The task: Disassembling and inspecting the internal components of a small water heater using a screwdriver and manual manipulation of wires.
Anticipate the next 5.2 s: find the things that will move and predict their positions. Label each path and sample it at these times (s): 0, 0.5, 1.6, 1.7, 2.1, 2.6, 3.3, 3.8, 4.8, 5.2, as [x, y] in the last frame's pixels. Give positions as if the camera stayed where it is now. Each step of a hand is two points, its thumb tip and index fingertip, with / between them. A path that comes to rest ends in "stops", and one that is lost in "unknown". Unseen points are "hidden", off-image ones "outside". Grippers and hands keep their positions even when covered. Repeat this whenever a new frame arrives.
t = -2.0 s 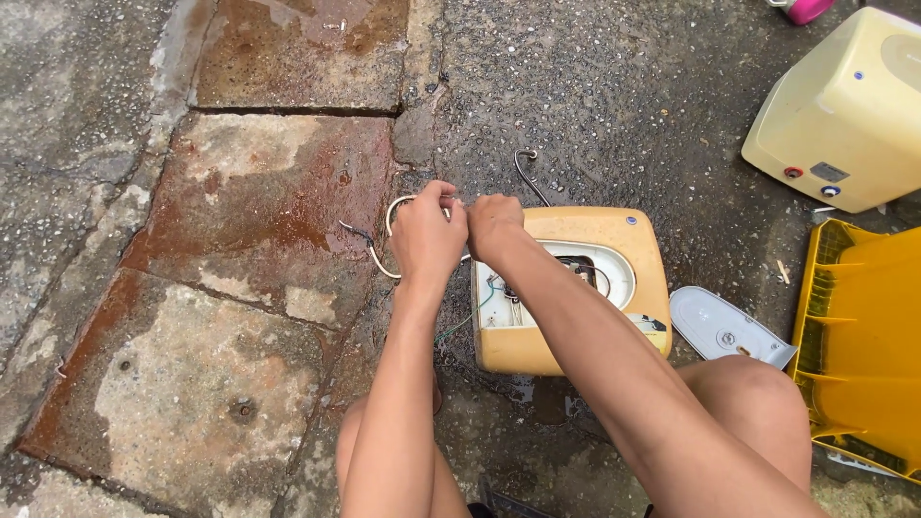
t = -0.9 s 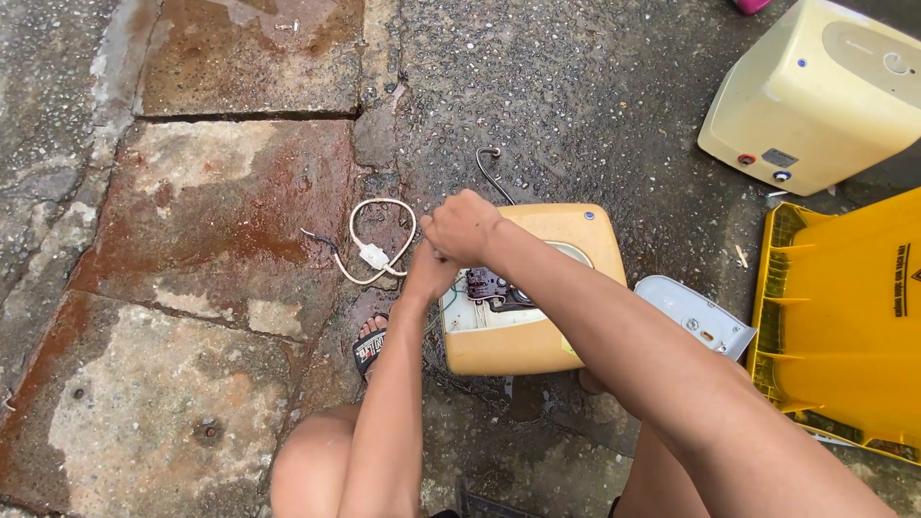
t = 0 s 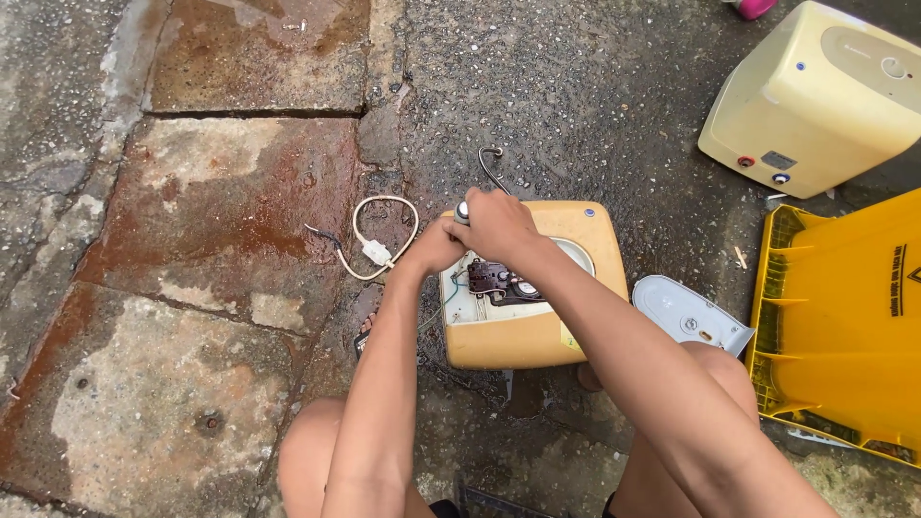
grey and blue screwdriver: [462, 216] [388, 226] [467, 205] [469, 206] [470, 214] [466, 225] [426, 204] [427, 212] [612, 268] [636, 232]
left hand: [473, 242]/[486, 232] [427, 220]/[422, 226] [462, 184]/[474, 197] [449, 182]/[475, 199] [467, 193]/[478, 209] [473, 196]/[476, 218] [464, 208]/[452, 196] [464, 219]/[446, 204] [636, 311]/[619, 275] [437, 262]/[429, 248]
right hand: [455, 226]/[478, 214] [593, 254]/[598, 234] [537, 243]/[521, 275] [540, 243]/[520, 267] [544, 250]/[526, 255] [538, 259]/[522, 258] [588, 230]/[585, 215] [652, 239]/[651, 224] [589, 334]/[591, 291] [594, 253]/[586, 235]

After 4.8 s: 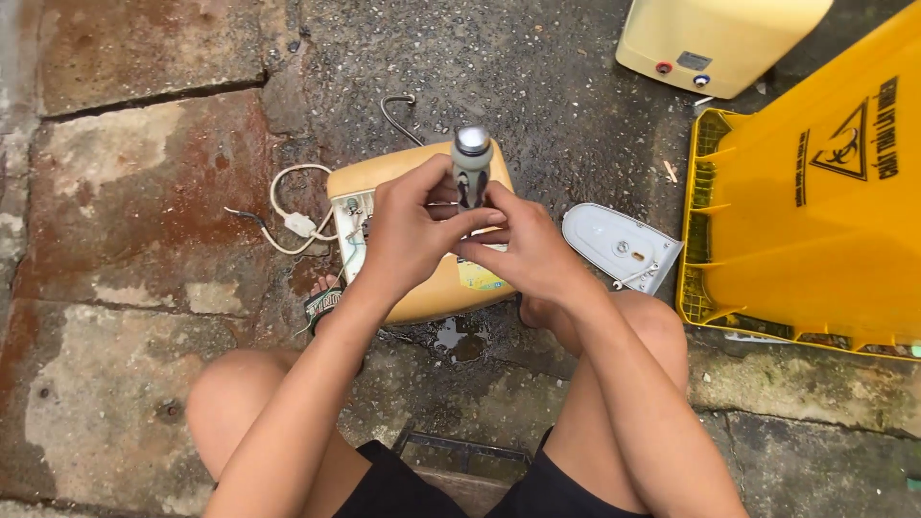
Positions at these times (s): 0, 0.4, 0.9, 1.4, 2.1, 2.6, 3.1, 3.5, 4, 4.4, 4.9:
grey and blue screwdriver: [472, 181] [499, 142] [533, 154] [530, 144] [582, 157] [573, 161] [564, 160] [560, 163] [569, 162] [634, 159] [675, 185]
thin green wire: [347, 262] [347, 262] [359, 261] [319, 265] [372, 260] [373, 261] [374, 263] [373, 264] [373, 264] [365, 268] [362, 264]
left hand: [494, 220]/[472, 185] [325, 204]/[318, 192] [326, 311]/[326, 320] [255, 286]/[255, 265] [451, 210]/[451, 211] [442, 220]/[442, 225] [448, 226]/[451, 235] [445, 229]/[448, 234] [444, 229]/[447, 233] [441, 233]/[443, 239] [441, 228]/[435, 235]
right hand: [465, 251]/[465, 209] [463, 170]/[454, 153] [487, 125]/[478, 155] [487, 114]/[477, 144] [537, 127]/[522, 156] [528, 132]/[517, 160] [516, 134]/[506, 161] [511, 139]/[505, 164] [525, 138]/[516, 164] [599, 124]/[575, 149] [639, 153]/[618, 175]

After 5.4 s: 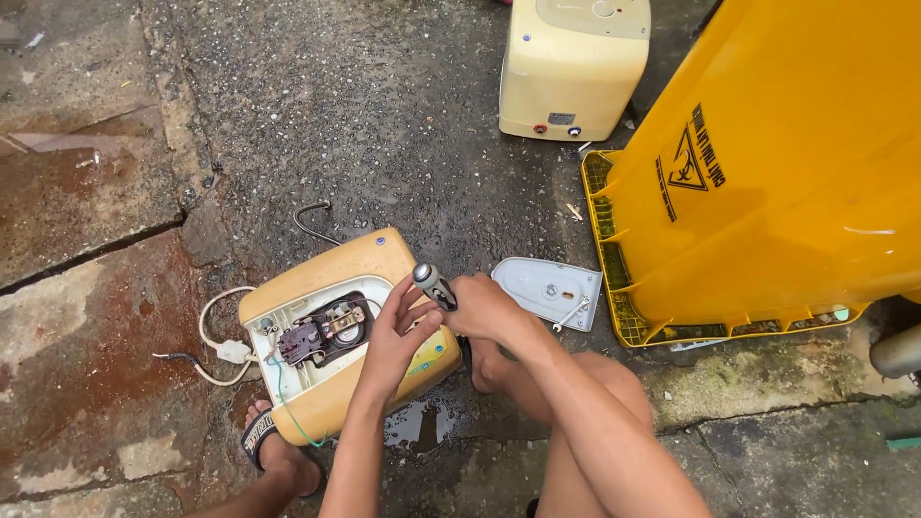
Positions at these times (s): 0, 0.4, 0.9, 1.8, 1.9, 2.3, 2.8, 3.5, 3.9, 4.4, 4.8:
grey and blue screwdriver: [442, 294] [401, 292] [424, 262] [441, 270] [442, 268] [444, 271] [445, 269] [446, 268] [448, 270] [448, 268] [400, 266]
left hand: [443, 312]/[415, 277] [405, 288]/[416, 289] [437, 258]/[412, 238] [446, 273]/[452, 265] [448, 273]/[453, 266] [449, 274]/[455, 265] [450, 274]/[455, 265] [449, 273]/[455, 263] [451, 273]/[457, 264] [453, 272]/[457, 264] [407, 262]/[423, 256]
right hand: [438, 316]/[463, 319] [431, 325]/[428, 295] [592, 338]/[595, 333] [578, 331]/[581, 326] [577, 331]/[582, 326] [582, 332]/[585, 325] [597, 320]/[596, 314] [591, 328]/[590, 329] [590, 324]/[591, 328] [592, 328]/[596, 327] [496, 249]/[498, 246]

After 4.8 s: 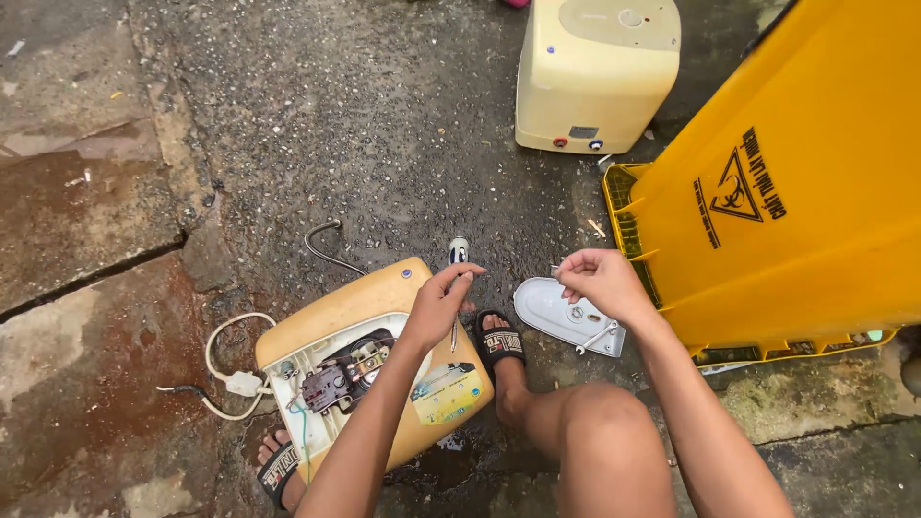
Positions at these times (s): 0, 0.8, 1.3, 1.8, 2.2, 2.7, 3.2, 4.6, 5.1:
grey and blue screwdriver: [458, 281] [420, 291] [389, 278] [388, 281] [396, 289] [389, 281] [386, 280] [363, 260] [296, 331]
small metal bolt: [555, 270] [481, 277] [425, 282] [418, 271] [408, 274] [409, 269] [408, 270] [461, 256] [465, 249]
left hand: [466, 279]/[482, 273] [441, 284]/[446, 301] [411, 276]/[412, 281] [407, 271]/[409, 282] [401, 266]/[406, 282] [403, 266]/[404, 279] [400, 263]/[402, 274] [382, 272]/[392, 249] [307, 335]/[274, 308]
right hand: [563, 281]/[563, 277] [451, 303]/[456, 301] [441, 285]/[438, 267] [428, 278]/[427, 259] [416, 284]/[414, 272] [421, 282]/[418, 271] [416, 278]/[414, 266] [467, 268]/[467, 254] [471, 263]/[475, 252]

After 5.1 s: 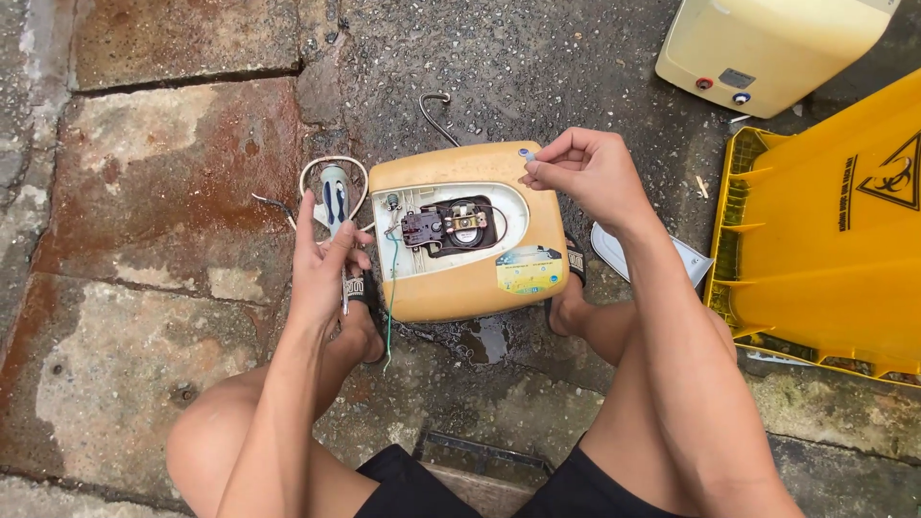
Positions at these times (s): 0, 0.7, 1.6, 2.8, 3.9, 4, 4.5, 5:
grey and blue screwdriver: [338, 223] [240, 311] [400, 261] [297, 293] [461, 241] [464, 236] [455, 231] [450, 227]
thin green wire: [391, 295] [349, 297] [428, 253] [376, 296] [387, 238] [386, 238] [397, 259] [395, 262]
small metal bolt: [528, 155] [535, 136] [537, 135] [547, 130] [533, 135] [530, 138] [530, 141] [508, 167]
left hand: [351, 227]/[317, 197] [272, 300]/[260, 296] [435, 264]/[430, 252] [316, 292]/[323, 273] [485, 240]/[477, 236] [487, 230]/[482, 228] [471, 236]/[465, 241] [463, 233]/[460, 237]
right hand: [533, 171]/[538, 161] [534, 149]/[544, 139] [538, 147]/[547, 137] [547, 143]/[556, 136] [534, 152]/[540, 136] [532, 156]/[538, 138] [535, 158]/[539, 140] [518, 177]/[515, 165]

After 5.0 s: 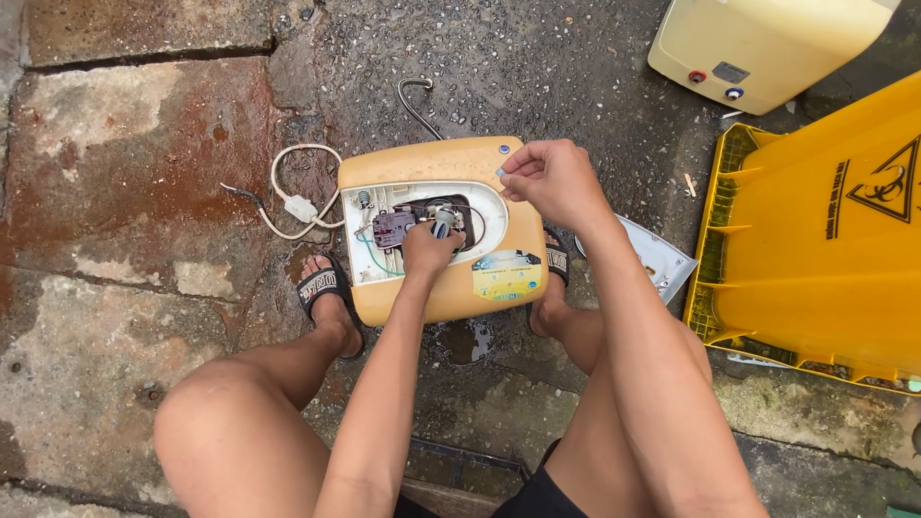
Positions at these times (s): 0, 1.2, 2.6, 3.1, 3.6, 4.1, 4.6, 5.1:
small metal bolt: [501, 173] [473, 211] [470, 207] [467, 209] hidden hidden hidden hidden
right hand: [511, 184]/[508, 171] [481, 220]/[479, 213] [482, 215]/[475, 211] [481, 220]/[470, 210] stops

